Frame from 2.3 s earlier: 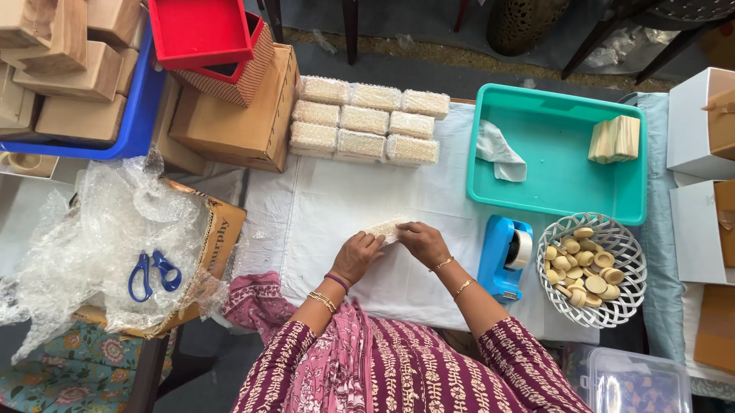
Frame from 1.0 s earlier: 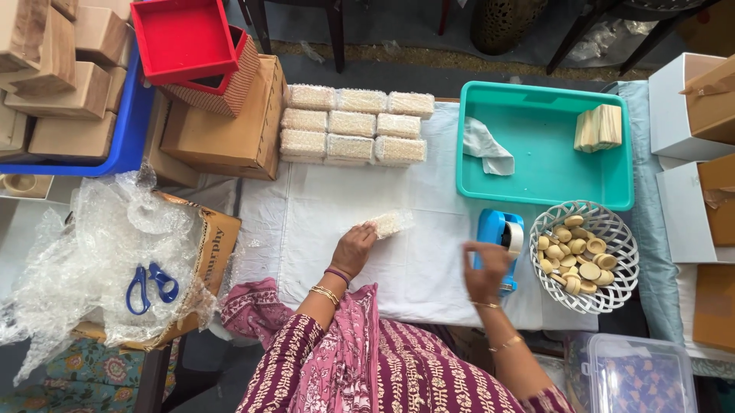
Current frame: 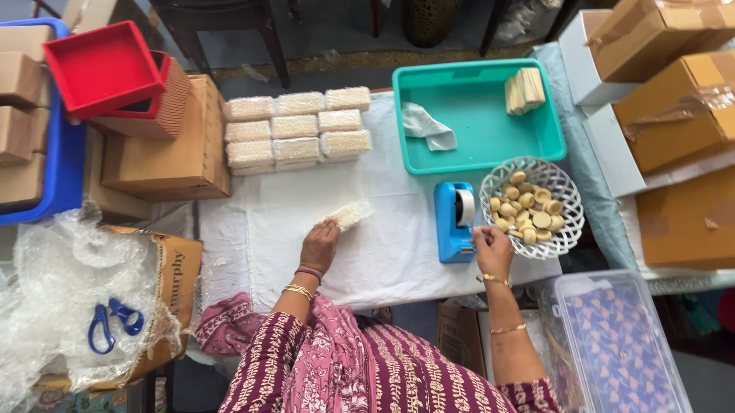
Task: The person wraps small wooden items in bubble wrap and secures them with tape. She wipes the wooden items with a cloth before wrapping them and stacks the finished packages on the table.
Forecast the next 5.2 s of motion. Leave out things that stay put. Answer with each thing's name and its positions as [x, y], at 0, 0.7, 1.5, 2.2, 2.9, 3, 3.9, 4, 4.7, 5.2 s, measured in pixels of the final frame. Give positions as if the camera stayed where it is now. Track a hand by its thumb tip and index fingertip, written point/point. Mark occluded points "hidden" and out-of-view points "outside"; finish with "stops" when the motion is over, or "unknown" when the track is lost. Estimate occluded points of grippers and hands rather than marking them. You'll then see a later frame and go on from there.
left hand: [335, 230]/[336, 223] [336, 229]/[335, 220] [339, 230]/[342, 223] [344, 234]/[342, 224] [332, 239]/[334, 236] [337, 237]/[336, 233] [342, 230]/[327, 213] stops
right hand: [474, 229]/[475, 231] [465, 267]/[464, 268] [358, 224]/[360, 227] [359, 226]/[378, 223] [484, 239]/[488, 241] [477, 240]/[481, 238] [477, 258]/[481, 259] [469, 274]/[472, 273] [345, 231]/[346, 230] [342, 229]/[362, 228]

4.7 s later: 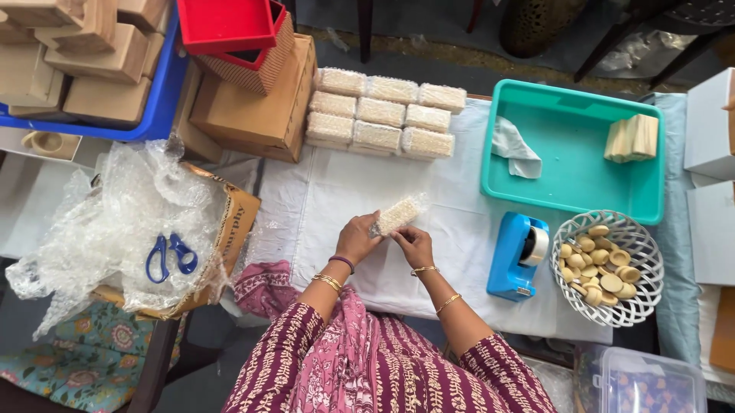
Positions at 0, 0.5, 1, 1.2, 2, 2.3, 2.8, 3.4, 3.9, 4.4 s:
bubble-wrapped wooden bundle: [397, 216] [398, 215] [402, 210] [411, 218] [395, 238] [402, 242] [403, 233] stops
left hand: [383, 236]/[379, 211] [380, 236]/[379, 209] [392, 232]/[384, 203] [396, 240]/[403, 218] [396, 241]/[399, 227] [405, 246]/[409, 232] [401, 241]/[404, 228] [405, 242]/[403, 228] [406, 248]/[404, 236] [402, 248]/[407, 238]
right hand: [392, 233]/[393, 233] [391, 231]/[410, 236] [402, 230]/[417, 230] [424, 237]/[436, 215] [403, 250]/[407, 230] [409, 244]/[409, 239] [411, 232]/[413, 228] [411, 241]/[412, 226] [413, 238]/[412, 233] [413, 245]/[410, 241]

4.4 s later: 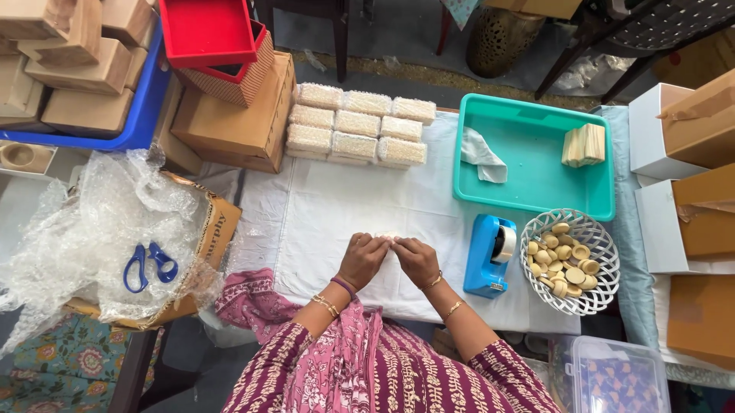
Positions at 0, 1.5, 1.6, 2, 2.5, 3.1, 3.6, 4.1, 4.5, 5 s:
bubble-wrapped wooden bundle: [387, 240] [384, 240] [383, 239] [384, 238] [384, 237] [388, 239] [380, 241] [383, 237] [371, 237] [380, 247]
left hand: [385, 251]/[389, 240] [395, 245]/[386, 233] [394, 244]/[385, 233] [392, 240]/[384, 225] [391, 244]/[387, 220] [388, 250]/[390, 219] [380, 232]/[382, 224] [388, 239]/[385, 224] [362, 245]/[351, 229] [379, 251]/[376, 231]
right hand: [395, 248]/[392, 244] [497, 279]/[498, 280] [504, 280]/[503, 281] [478, 311]/[482, 313] [391, 243]/[391, 240] [392, 241]/[405, 237] [386, 240]/[401, 240] [386, 244]/[406, 246] [400, 253]/[409, 235] [375, 259]/[382, 238]

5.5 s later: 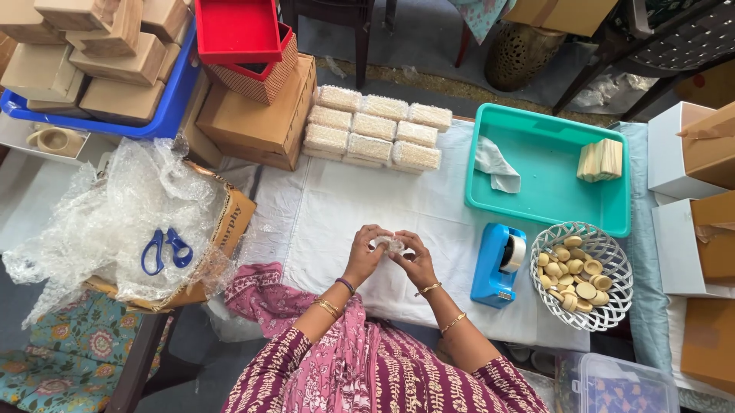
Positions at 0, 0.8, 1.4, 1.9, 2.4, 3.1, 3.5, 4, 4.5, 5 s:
bubble-wrapped wooden bundle: [388, 245] [390, 236] [394, 238] [392, 238] [396, 235] [401, 223] [397, 232] [397, 232] [406, 233] [403, 230]
left hand: [386, 244]/[390, 234] [387, 237]/[389, 226] [390, 239]/[395, 230] [394, 240]/[396, 235] [397, 234]/[398, 222] [396, 232]/[400, 222] [405, 237]/[406, 229] [402, 242]/[402, 226] [404, 240]/[409, 222] [398, 242]/[406, 232]
right hand: [388, 255]/[391, 238] [400, 240]/[397, 233] [406, 240]/[401, 227] [400, 240]/[400, 234] [402, 237]/[406, 232] [407, 235]/[402, 228] [409, 245]/[403, 239] [415, 258]/[408, 241] [408, 261]/[411, 241] [410, 263]/[413, 235]

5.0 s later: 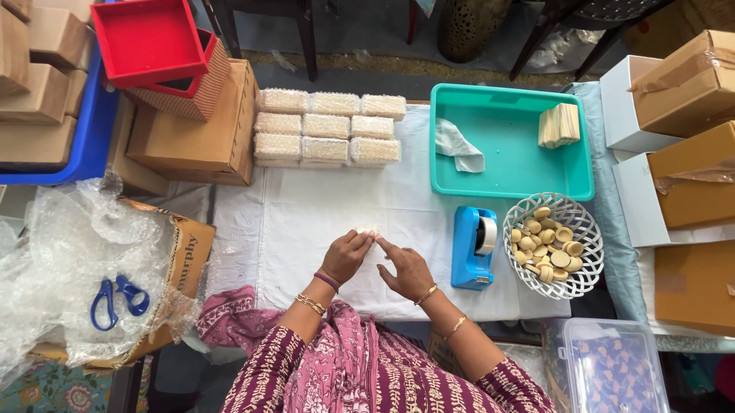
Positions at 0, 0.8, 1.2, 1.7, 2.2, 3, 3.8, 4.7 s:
left hand: [365, 247]/[371, 234] [360, 248]/[370, 236] [359, 247]/[367, 237] [365, 252]/[370, 242] [365, 248]/[367, 245] [361, 246]/[368, 226] [361, 247]/[367, 239] [360, 238]/[355, 227]
right hand: [380, 266]/[378, 238] [488, 277]/[485, 279] [467, 302]/[472, 303] [377, 238]/[378, 242] [375, 241]/[378, 242] [366, 245]/[384, 252] [491, 266]/[496, 263] [471, 296]/[474, 296]

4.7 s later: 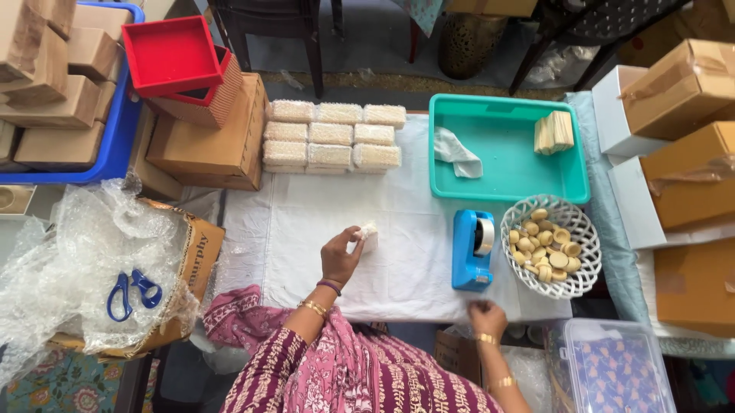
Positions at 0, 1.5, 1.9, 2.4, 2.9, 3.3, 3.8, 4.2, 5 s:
bubble-wrapped wooden bundle: [365, 235] [365, 236] [370, 237] [359, 249] [352, 255] [353, 255] [352, 258] [354, 256] [347, 247]
left hand: [362, 239]/[358, 228] [371, 236]/[360, 233] [375, 238]/[360, 238] [339, 264]/[338, 252] [345, 274]/[332, 239] [344, 268]/[338, 245] [350, 270]/[345, 248] [351, 272]/[348, 240] [342, 261]/[338, 235]
right hand: [472, 303]/[474, 303] [369, 242]/[379, 240] [369, 248]/[390, 242] [379, 270]/[377, 238] [363, 273]/[360, 234] [363, 267]/[362, 241] [357, 272]/[353, 243] [355, 272]/[353, 237] [355, 259]/[351, 232]

